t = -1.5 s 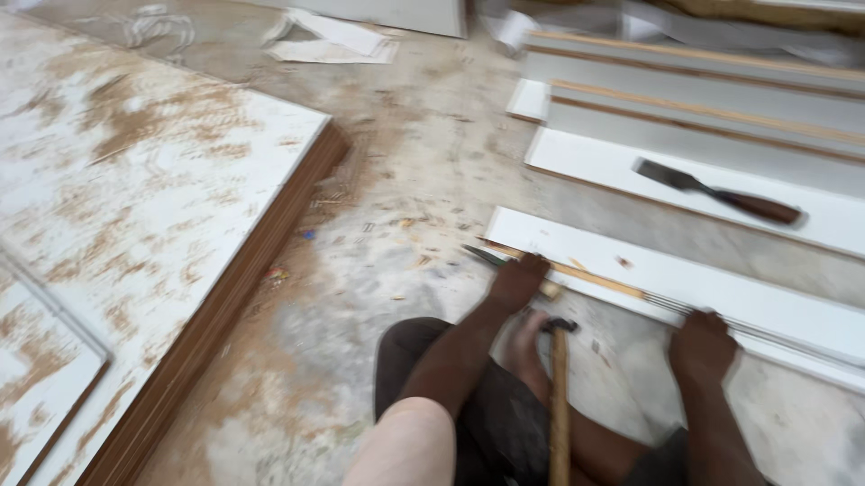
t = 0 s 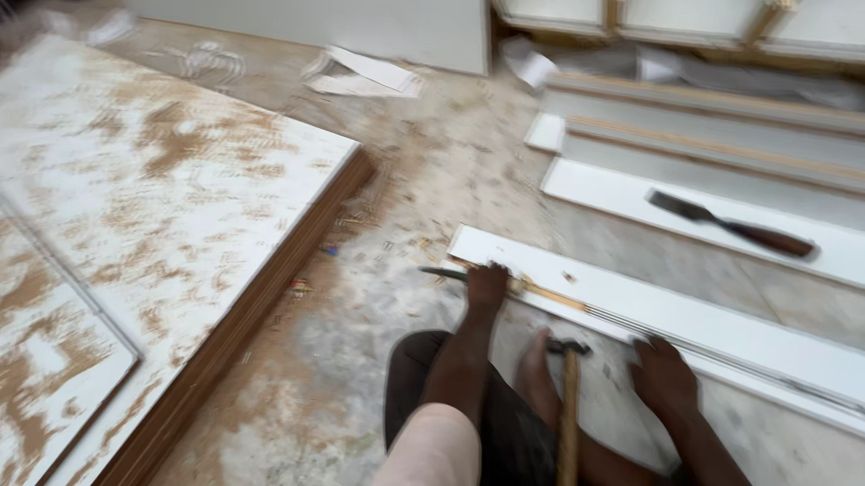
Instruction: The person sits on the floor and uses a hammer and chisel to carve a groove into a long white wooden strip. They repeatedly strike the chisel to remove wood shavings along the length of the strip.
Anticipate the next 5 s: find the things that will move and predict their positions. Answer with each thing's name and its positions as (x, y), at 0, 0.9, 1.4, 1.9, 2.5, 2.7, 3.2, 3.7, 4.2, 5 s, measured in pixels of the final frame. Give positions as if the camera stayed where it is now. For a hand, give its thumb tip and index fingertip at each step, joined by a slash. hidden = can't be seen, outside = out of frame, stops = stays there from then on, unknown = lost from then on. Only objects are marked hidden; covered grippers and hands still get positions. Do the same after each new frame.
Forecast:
ball-peen hammer with wooden handle: (569, 412) (657, 450) (657, 442) (651, 437) (715, 393) (747, 359) (801, 329) (774, 333) (800, 368) (788, 406)
narrow chisel with pale wooden handle: (473, 278) (668, 283) (652, 289) (652, 290) (652, 289) (653, 291) (647, 283) (654, 286) (672, 297) (650, 278)
long white grooved wooden strip: (669, 331) (745, 339) stops
left hand: (504, 276)/(503, 278) (693, 298)/(684, 287) (680, 306)/(669, 294) (680, 307)/(667, 297) (674, 309)/(668, 298) (670, 314)/(664, 302) (668, 304)/(661, 295) (666, 312)/(665, 298) (680, 319)/(679, 304) (668, 296)/(661, 289)
right hand: (633, 366)/(638, 341) (653, 410)/(641, 408) (653, 407)/(641, 405) (648, 404)/(639, 405) (698, 394)/(708, 378) (724, 371)/(748, 351) (785, 363)/(795, 356) (752, 350)/(759, 360) (758, 374)/(759, 391) (763, 392)/(750, 405)

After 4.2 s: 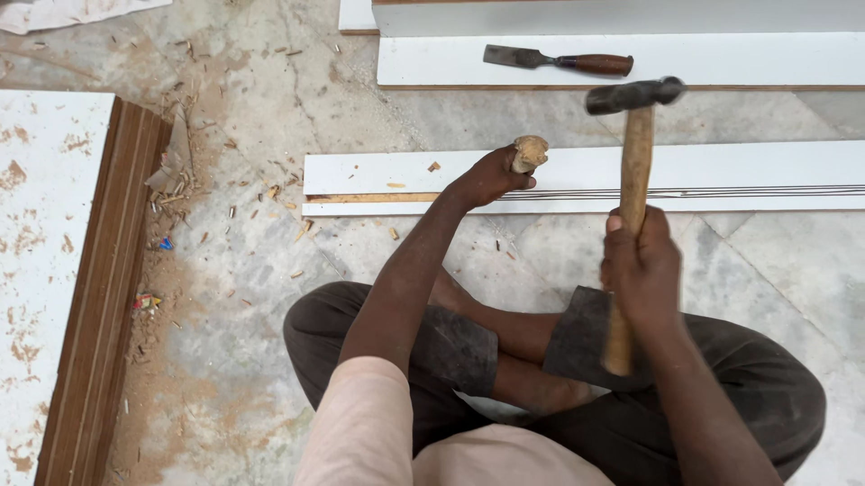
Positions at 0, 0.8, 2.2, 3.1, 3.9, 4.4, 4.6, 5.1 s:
ball-peen hammer with wooden handle: (630, 219) (621, 252) (591, 247) (585, 244) (608, 244) (620, 239) (633, 230) (695, 220)
narrow chisel with pale wooden handle: (522, 163) (498, 152) (502, 162) (489, 166) (500, 160) (520, 162) stops
left hand: (534, 183)/(530, 168) (518, 165)/(510, 159) (519, 182)/(514, 172) (512, 178)/(507, 173) (505, 175)/(503, 153) (535, 178)/(531, 160) (538, 181)/(536, 156) (539, 184)/(532, 160)
right hand: (601, 225)/(605, 238) (609, 234)/(602, 248) (575, 242)/(570, 248) (564, 238)/(571, 246) (590, 232)/(588, 241) (606, 229)/(601, 240) (619, 223)/(614, 234) (683, 208)/(670, 221)

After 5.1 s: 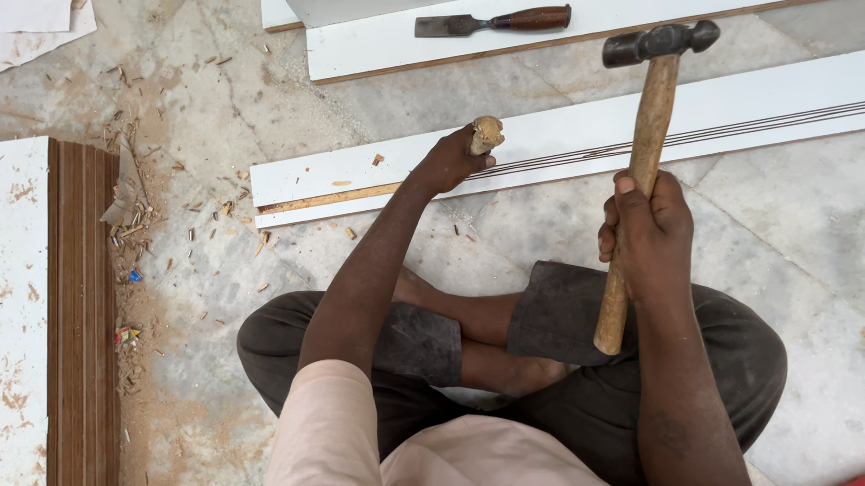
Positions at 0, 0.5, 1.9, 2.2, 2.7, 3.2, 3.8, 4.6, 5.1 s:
ball-peen hammer with wooden handle: (639, 186) (549, 247) (566, 219) (563, 219) (556, 212) (545, 208) (568, 166) (588, 195) (569, 200)
narrow chisel with pale wooden handle: (478, 146) (463, 155) (460, 140) (458, 142) (451, 143) (453, 142) (450, 137) (460, 130) (451, 141)
left hand: (495, 162)/(487, 137) (480, 171)/(473, 141) (491, 148)/(480, 143) (487, 150)/(479, 143) (480, 152)/(474, 143) (480, 152)/(475, 138) (477, 151)/(472, 137) (485, 141)/(478, 132) (477, 148)/(470, 141)
right hand: (625, 176)/(615, 191) (537, 220)/(537, 231) (547, 205)/(547, 209) (543, 206)/(544, 210) (535, 212)/(539, 202) (528, 213)/(543, 209) (557, 192)/(565, 194) (570, 193)/(571, 209) (553, 200)/(553, 211)

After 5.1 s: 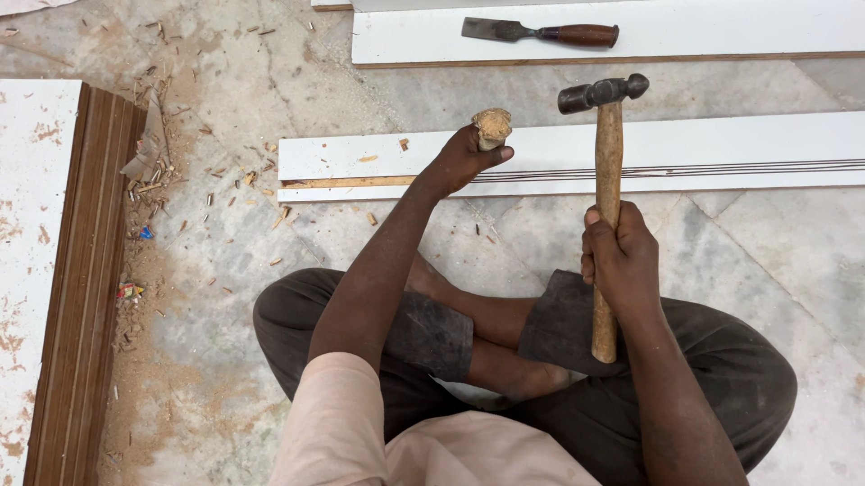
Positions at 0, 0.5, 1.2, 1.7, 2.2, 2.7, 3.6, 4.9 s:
ball-peen hammer with wooden handle: (607, 213) (599, 213) (601, 200) (580, 207) (572, 236) (468, 248) (423, 244) (423, 244)
narrow chisel with pale wooden handle: (485, 140) (487, 145) (485, 145) (486, 147) (374, 148) (331, 154) (346, 161) (362, 170)
left hand: (511, 150)/(504, 143) (513, 153)/(506, 147) (512, 155)/(505, 147) (511, 160)/(506, 144) (417, 160)/(413, 138) (352, 177)/(367, 162) (390, 185)/(385, 170) (392, 198)/(396, 189)
right hand: (590, 212)/(587, 222) (581, 212)/(581, 222) (581, 224)/(588, 222) (563, 223)/(577, 219) (553, 218)/(554, 228) (466, 223)/(460, 239) (434, 205)/(430, 161) (446, 198)/(442, 152)

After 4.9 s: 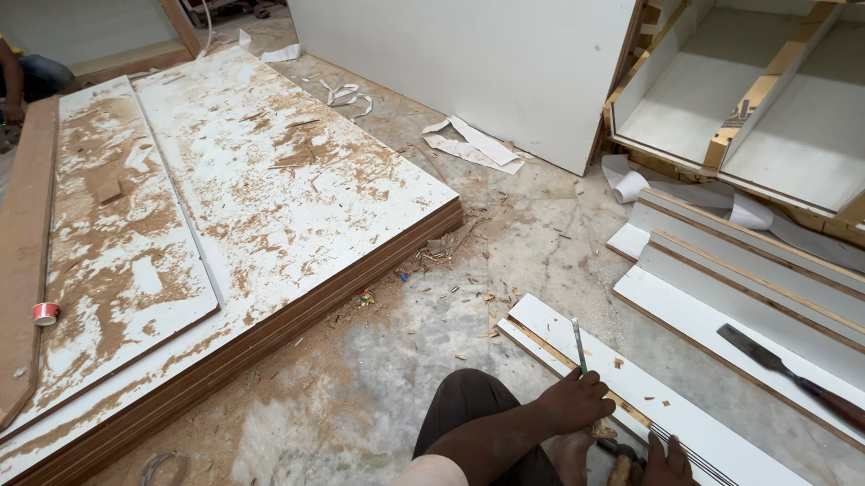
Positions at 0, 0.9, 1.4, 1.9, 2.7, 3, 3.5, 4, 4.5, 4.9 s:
left hand: (592, 415)/(600, 412) (590, 397)/(594, 390) (591, 408)/(597, 401) (590, 406)/(594, 399) (591, 401)/(599, 394) (593, 404)/(599, 397) stops
right hand: (629, 458)/(653, 421) (631, 467)/(652, 435) (637, 450)/(674, 419) (632, 469)/(646, 439) (639, 469)/(665, 433) (641, 465)/(664, 431) (642, 471)/(669, 434) (642, 476)/(665, 444) stops

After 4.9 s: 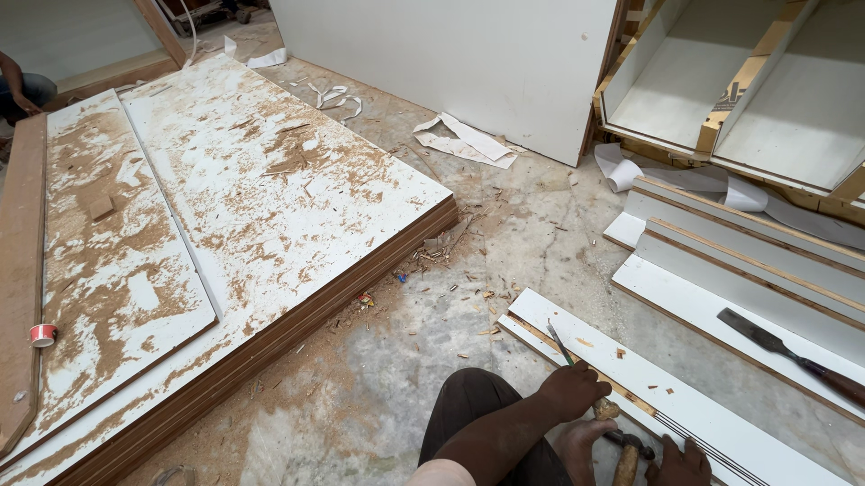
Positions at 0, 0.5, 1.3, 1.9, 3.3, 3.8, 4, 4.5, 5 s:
right hand: (644, 465)/(666, 424) (644, 465)/(666, 426) (644, 467)/(666, 428) (645, 468)/(667, 428) (645, 468)/(668, 429) (647, 469)/(670, 431) (648, 466)/(667, 430) (651, 450)/(669, 436) (649, 455)/(666, 442)

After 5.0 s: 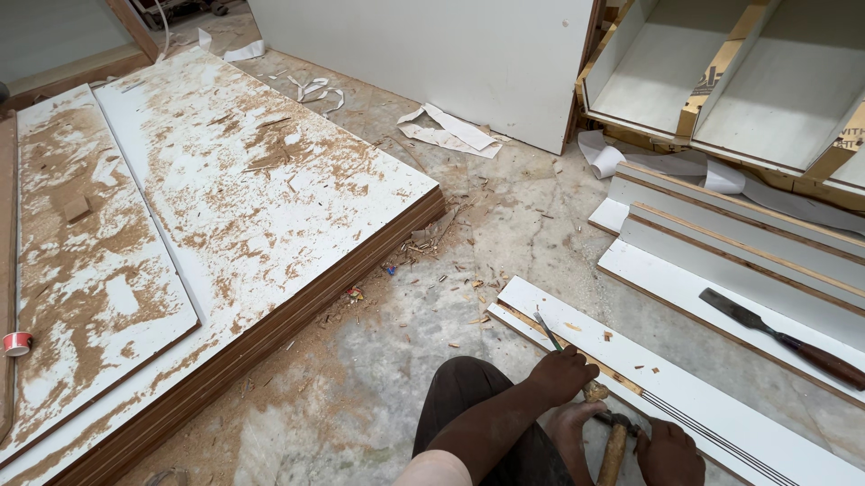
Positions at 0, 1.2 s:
ball-peen hammer with wooden handle: (614, 452) outside
narrow chisel with pale wooden handle: (565, 356) (733, 403)
left hand: (582, 381)/(586, 375) (762, 436)/(739, 410)
right hand: (638, 435)/(655, 422) outside

